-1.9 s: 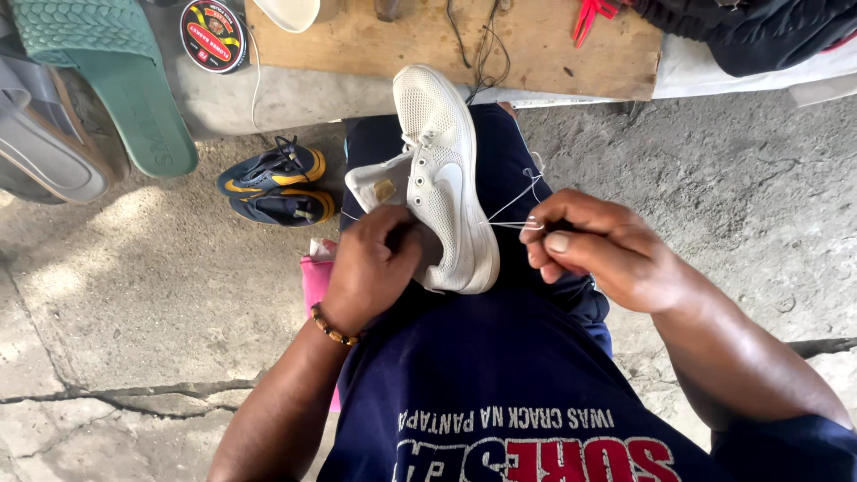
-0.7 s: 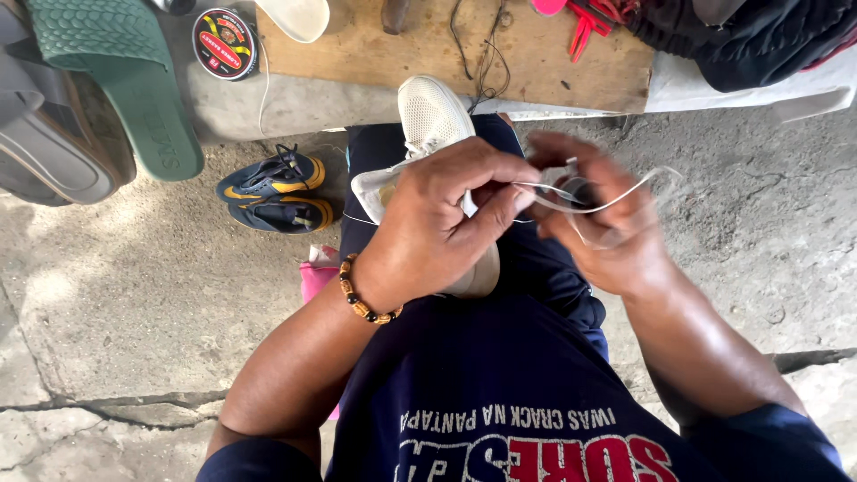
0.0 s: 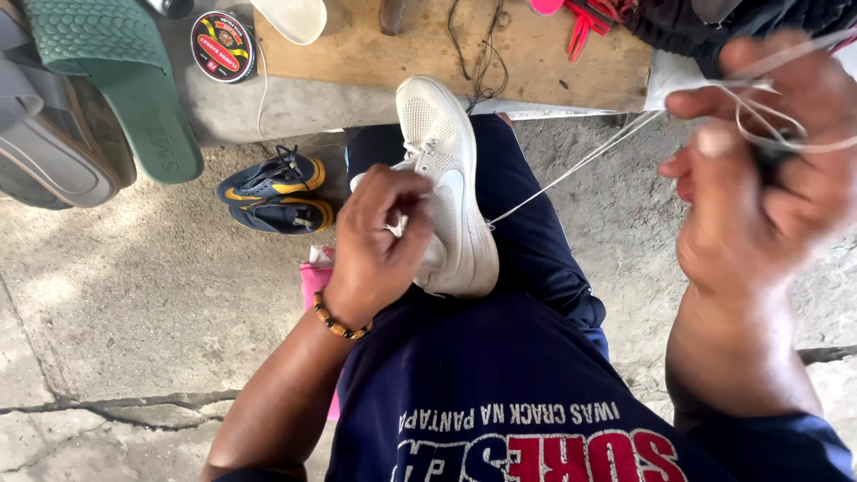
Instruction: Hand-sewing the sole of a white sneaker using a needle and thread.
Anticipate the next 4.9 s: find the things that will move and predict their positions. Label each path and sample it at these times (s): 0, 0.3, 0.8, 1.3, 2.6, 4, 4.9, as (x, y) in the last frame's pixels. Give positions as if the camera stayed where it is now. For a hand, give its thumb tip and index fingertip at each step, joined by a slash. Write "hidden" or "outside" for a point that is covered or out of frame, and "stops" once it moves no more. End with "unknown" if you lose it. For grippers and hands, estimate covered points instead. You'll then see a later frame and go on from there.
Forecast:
sewing awl with red and black handle: (763, 161) (545, 208) (539, 216) (548, 228) (509, 224) (513, 243) (554, 255)
white thread: (629, 134) (499, 201) (508, 217) (514, 215) (523, 211) (523, 212) (518, 232)
left hand: (430, 207)/(440, 195) (401, 243)/(403, 235) (425, 234)/(432, 226) (502, 239)/(502, 217) (438, 248)/(427, 247) (374, 212)/(342, 236) (458, 273)/(441, 279)
right hand: (735, 121)/(746, 86) (523, 196)/(518, 182) (518, 225)/(513, 226) (515, 229)/(510, 231) (503, 236)/(481, 201) (474, 253)/(510, 249) (533, 276)/(521, 226)

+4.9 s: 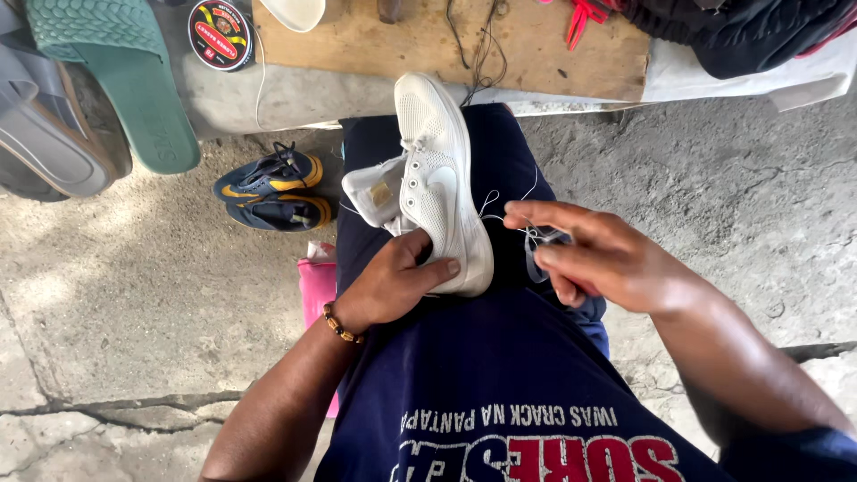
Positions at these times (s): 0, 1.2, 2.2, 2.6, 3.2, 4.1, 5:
sewing awl with red and black handle: (552, 241) (538, 258) (501, 246) (500, 244) (488, 240) hidden hidden
white thread: (516, 217) (501, 220) (480, 179) stops
left hand: (456, 262)/(438, 268) (452, 255)/(466, 237) (461, 246)/(440, 260) (460, 246)/(441, 260) (459, 253)/(440, 263) (459, 245)/(428, 255) (459, 249)/(429, 258)
right hand: (531, 262)/(518, 214) (528, 278)/(511, 210) (498, 253)/(480, 232) (501, 249)/(480, 231) (498, 238)/(483, 233) (483, 242)/(481, 240) (473, 246)/(472, 241)

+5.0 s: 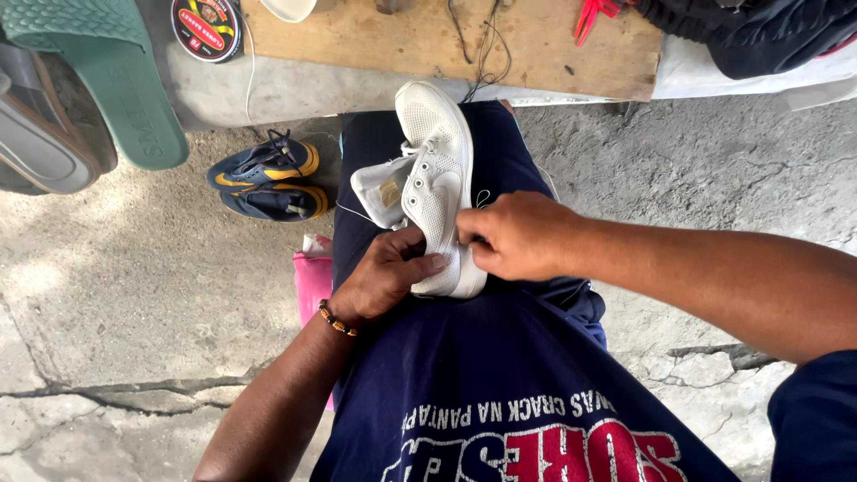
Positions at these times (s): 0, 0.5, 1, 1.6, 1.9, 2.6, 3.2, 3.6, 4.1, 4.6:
sewing awl with red and black handle: hidden hidden (486, 237) (485, 235) (495, 235) (529, 224) (499, 233) (501, 230) (497, 233) (506, 239)
white thread: (482, 198) (482, 198) (485, 199) (483, 197) (485, 193) (505, 227) (494, 229) (497, 231) (491, 228) (495, 234)
left hand: (460, 256)/(429, 264) (455, 265)/(437, 271) (436, 243)/(439, 239) (436, 240)/(444, 231) (439, 253)/(448, 239) (426, 238)/(424, 238) (378, 215)/(378, 204) (419, 235)/(429, 223) (429, 237)/(435, 223) (429, 238)/(433, 225)
right hand: (474, 248)/(473, 243) (475, 252)/(477, 242) (485, 253)/(483, 237) (483, 252)/(487, 234) (480, 246)/(498, 229) (542, 225)/(525, 236) (504, 233)/(495, 220) (507, 233)/(498, 219) (503, 230)/(493, 218) (508, 237)/(500, 227)

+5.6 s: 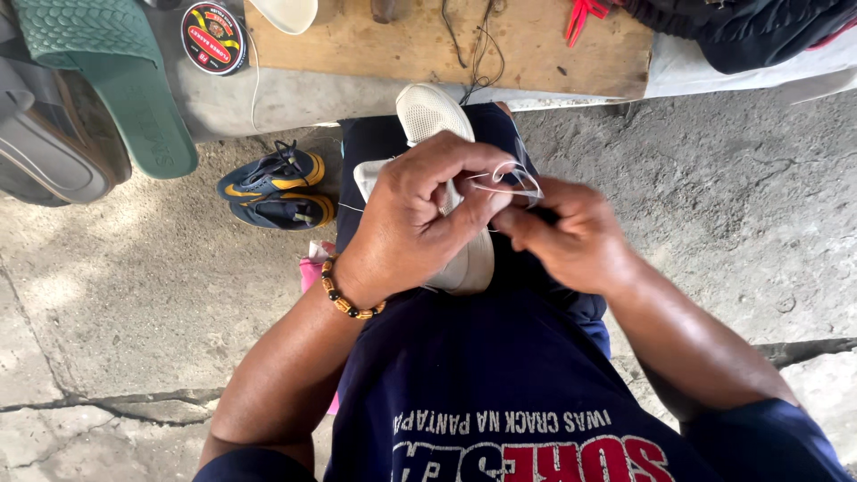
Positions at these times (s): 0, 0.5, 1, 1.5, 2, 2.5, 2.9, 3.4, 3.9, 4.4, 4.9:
sewing awl with red and black handle: (538, 214) (525, 230) (700, 149) (516, 221) (516, 245) (519, 243) (516, 246) (512, 251) (525, 255) (507, 250) (505, 250)
white thread: (509, 181) (533, 194) (603, 153) (505, 188) (515, 207) (516, 208) (532, 183) stops
left hand: (498, 183)/(511, 171) (514, 213)/(530, 187) (402, 237)/(416, 230) (410, 242)/(395, 258) (422, 250)/(420, 245) (406, 225)/(379, 244) (451, 268)/(438, 270) (466, 254)/(451, 264) (469, 248)/(453, 261) (462, 250)/(446, 263) (462, 251)/(446, 264)
right hand: (497, 219)/(507, 231) (491, 232)/(489, 228) (759, 72)/(732, 64) (494, 231)/(504, 222) (476, 258)/(508, 249) (479, 252)/(521, 251) (545, 220)/(561, 151) (501, 265)/(487, 235) (525, 262)/(512, 234) (504, 258)/(485, 235) (506, 253)/(484, 236)

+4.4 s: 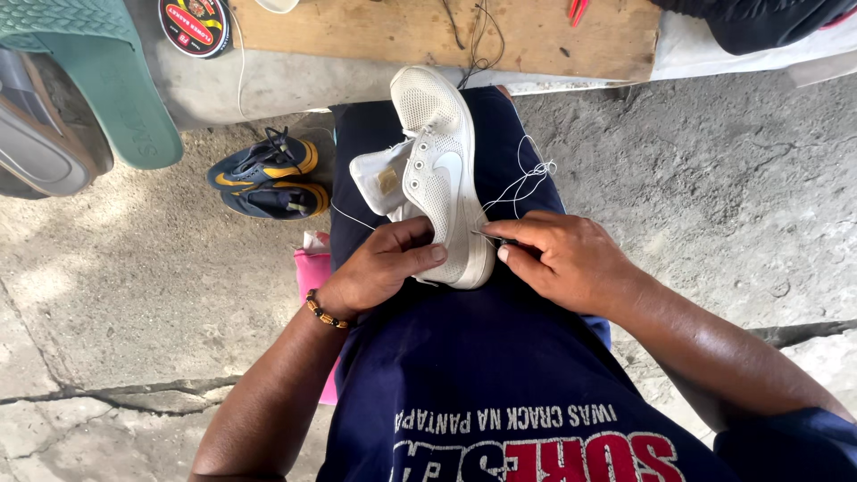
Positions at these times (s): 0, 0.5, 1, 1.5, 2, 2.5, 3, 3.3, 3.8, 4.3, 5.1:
sewing awl with red and black handle: (506, 242) (505, 243) (497, 247) hidden hidden hidden (492, 233) (490, 229) (495, 231) (518, 231) (516, 232)
left hand: (460, 244)/(444, 258) (461, 246)/(444, 259) (461, 250)/(445, 259) (460, 253)/(441, 260) (463, 249)/(442, 259) (452, 259)/(458, 254) (392, 258)/(391, 231) (409, 247)/(425, 248) (437, 244)/(456, 235) (442, 242)/(462, 232) (448, 231)/(441, 233)
right hand: (504, 250)/(484, 227) (505, 246)/(483, 228) (507, 248)/(487, 235) (496, 246)/(490, 245) (488, 250)/(484, 239) (486, 252)/(479, 233) (489, 247)/(497, 235) (491, 243)/(495, 230) (488, 243)/(497, 224) (485, 240)/(528, 229) (517, 240)/(510, 252)

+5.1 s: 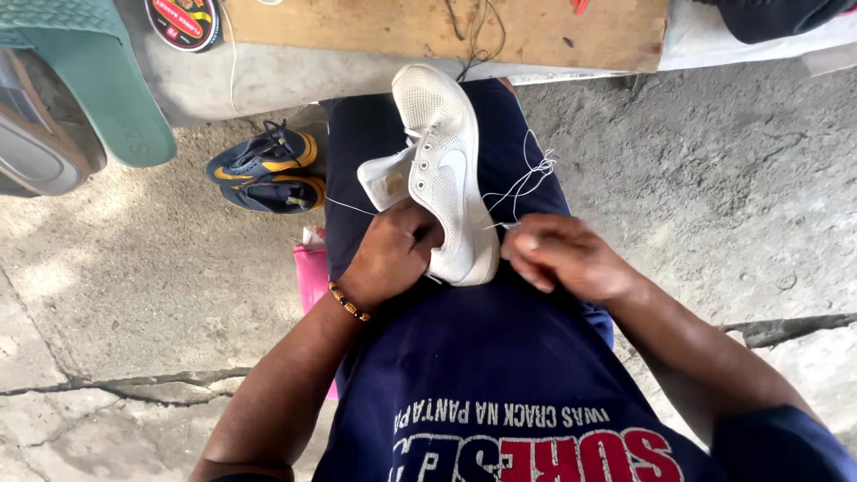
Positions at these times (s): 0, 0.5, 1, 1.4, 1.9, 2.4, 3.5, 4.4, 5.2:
sewing awl with red and black handle: (517, 230) (530, 238) (526, 229) (535, 226) (505, 216) (511, 226) (593, 213) (673, 128) (545, 232)
white thread: (529, 177) (527, 182) (529, 178) (529, 181) (527, 180) (528, 185) (531, 201) (590, 158) (519, 197)
left hand: (447, 228)/(441, 230) (440, 229)/(421, 237) (447, 226)/(426, 236) (418, 225)/(398, 234) (351, 189)/(336, 187) (414, 223)/(419, 218) (495, 222)/(525, 185) (415, 231)/(428, 225) (422, 233)/(423, 234)
right hand: (518, 239)/(510, 251) (511, 245)/(504, 229) (509, 231)/(501, 217) (552, 223)/(531, 211) (508, 223)/(499, 206) (513, 227)/(506, 215) (551, 226)/(541, 207) (636, 106)/(686, 50) (528, 237)/(505, 218)

